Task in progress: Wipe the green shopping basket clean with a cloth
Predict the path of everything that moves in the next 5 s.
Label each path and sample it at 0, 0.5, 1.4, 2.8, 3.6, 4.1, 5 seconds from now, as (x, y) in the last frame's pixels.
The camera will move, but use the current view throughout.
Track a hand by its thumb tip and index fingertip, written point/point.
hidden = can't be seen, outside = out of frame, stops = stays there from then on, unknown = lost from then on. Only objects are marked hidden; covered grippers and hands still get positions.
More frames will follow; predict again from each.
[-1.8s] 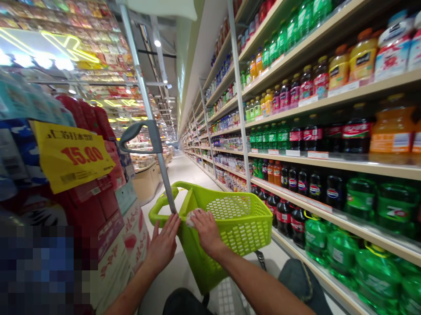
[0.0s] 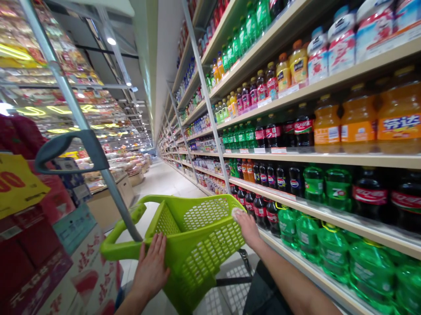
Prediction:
green shopping cart with flag: (187, 239) (190, 239) (193, 235) (194, 233) (189, 233) (182, 236) (181, 240)
small white cloth: (237, 214) (230, 215) (196, 223) (180, 221) (206, 249) (199, 211) (196, 210)
left hand: (163, 264)/(165, 237) (170, 263)/(170, 235) (163, 251)/(171, 229) (166, 241)/(167, 231) (172, 236)/(173, 228) (175, 238)/(171, 218) (164, 251)/(172, 220)
right hand: (243, 225)/(234, 215) (240, 226)/(229, 217) (203, 235)/(192, 225) (186, 229)/(172, 225) (210, 253)/(201, 242) (204, 219)/(195, 215) (203, 220)/(193, 211)

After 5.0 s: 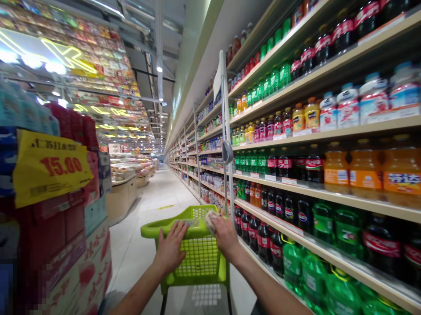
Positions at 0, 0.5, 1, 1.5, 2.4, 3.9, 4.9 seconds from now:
green shopping cart with flag: (194, 245) (197, 240) (198, 244) (201, 244) (203, 243) (206, 245) (204, 242)
small white cloth: (211, 220) (206, 214) (187, 223) (187, 227) (189, 222) (196, 222) (211, 220)
left hand: (179, 251)/(188, 224) (205, 218)/(205, 211) (186, 227)/(189, 218) (179, 235)/(188, 222) (183, 229)/(189, 220) (193, 227)/(196, 216) (205, 222)/(210, 217)
right hand: (216, 230)/(208, 220) (204, 229)/(208, 206) (220, 233)/(212, 217) (222, 235)/(217, 217) (229, 230)/(225, 214) (233, 228)/(230, 214) (231, 231)/(227, 213)

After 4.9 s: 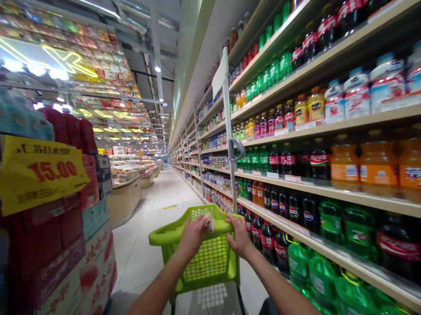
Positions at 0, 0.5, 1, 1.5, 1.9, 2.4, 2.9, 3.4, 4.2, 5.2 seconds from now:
small white cloth: (209, 223) (211, 222) (214, 225) (203, 223) (207, 225) (235, 212) (201, 228) (204, 223) (225, 214) (219, 214)
left hand: (201, 226)/(208, 221) (203, 226)/(209, 221) (211, 226)/(216, 217) (185, 232)/(187, 230) (187, 233)/(186, 228) (182, 235)/(182, 229) (185, 234)/(184, 229) (190, 235)/(188, 227) (181, 240)/(181, 231) (182, 240)/(182, 229)
right hand: (229, 236)/(226, 215) (231, 235)/(227, 214) (228, 234)/(224, 215) (207, 231)/(201, 224) (213, 233)/(205, 227) (239, 212)/(234, 212) (210, 242)/(200, 238) (209, 233)/(202, 223) (223, 220)/(217, 213) (220, 223)/(212, 216)

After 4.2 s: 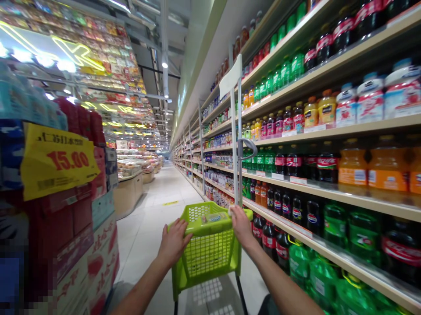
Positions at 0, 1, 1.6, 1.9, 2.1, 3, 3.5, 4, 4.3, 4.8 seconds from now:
small white cloth: (232, 211) (226, 211) (202, 219) (237, 209) (202, 219) (215, 220) (218, 220) (202, 218) (191, 221) (203, 221)
left hand: (189, 233)/(188, 224) (191, 233)/(190, 223) (191, 233)/(190, 222) (190, 234)/(189, 223) (189, 233)/(188, 222) (212, 223)/(214, 217) (213, 224)/(217, 217) (197, 222)/(202, 214) (189, 224)/(195, 217) (201, 222)/(202, 221)
right hand: (230, 217)/(224, 209) (227, 219)/(220, 212) (213, 225)/(204, 220) (236, 215)/(230, 209) (212, 224)/(204, 218) (233, 229)/(228, 208) (230, 235)/(223, 215) (229, 236)/(223, 215) (234, 235)/(227, 213) (231, 237)/(225, 215)

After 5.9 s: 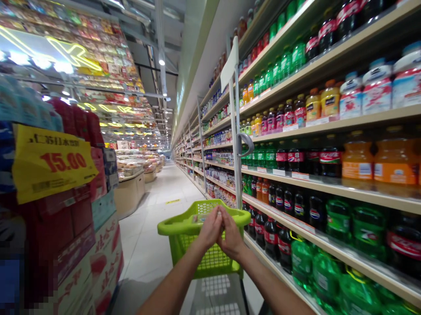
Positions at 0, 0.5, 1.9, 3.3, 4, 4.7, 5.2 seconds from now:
green shopping cart with flag: (205, 239) (205, 240) (203, 242) (198, 246) (202, 250) stops
small white cloth: (220, 217) (238, 211) (200, 225) (232, 210) (232, 219) (258, 224) (249, 234)
left hand: (216, 215)/(219, 206) (190, 231)/(191, 220) (195, 231)/(188, 234) (209, 258)/(203, 231) (202, 267)/(202, 239) (207, 266)/(205, 239) (197, 264)/(196, 239)
right hand: (219, 231)/(219, 208) (240, 213)/(235, 214) (209, 225)/(199, 218) (239, 223)/(230, 216) (236, 228)/(226, 222) (262, 235)/(254, 222) (254, 244)/(243, 234)

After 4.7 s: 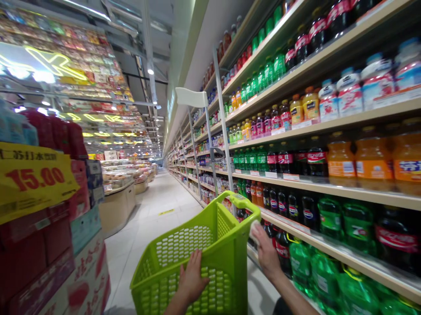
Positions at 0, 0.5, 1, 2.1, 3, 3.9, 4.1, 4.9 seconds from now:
small white cloth: (254, 229) (246, 240) (241, 243) (240, 215) (213, 231) (194, 252) (209, 290) (187, 286)
left hand: (203, 281)/(200, 250) (192, 280)/(191, 252) unknown
right hand: (258, 241)/(250, 228) (251, 251)/(240, 241) (247, 256)/(237, 246) (238, 228)/(229, 219) (220, 257)/(208, 249) (196, 278)/(187, 272) (209, 294)/(199, 293) (187, 303)/(180, 300)

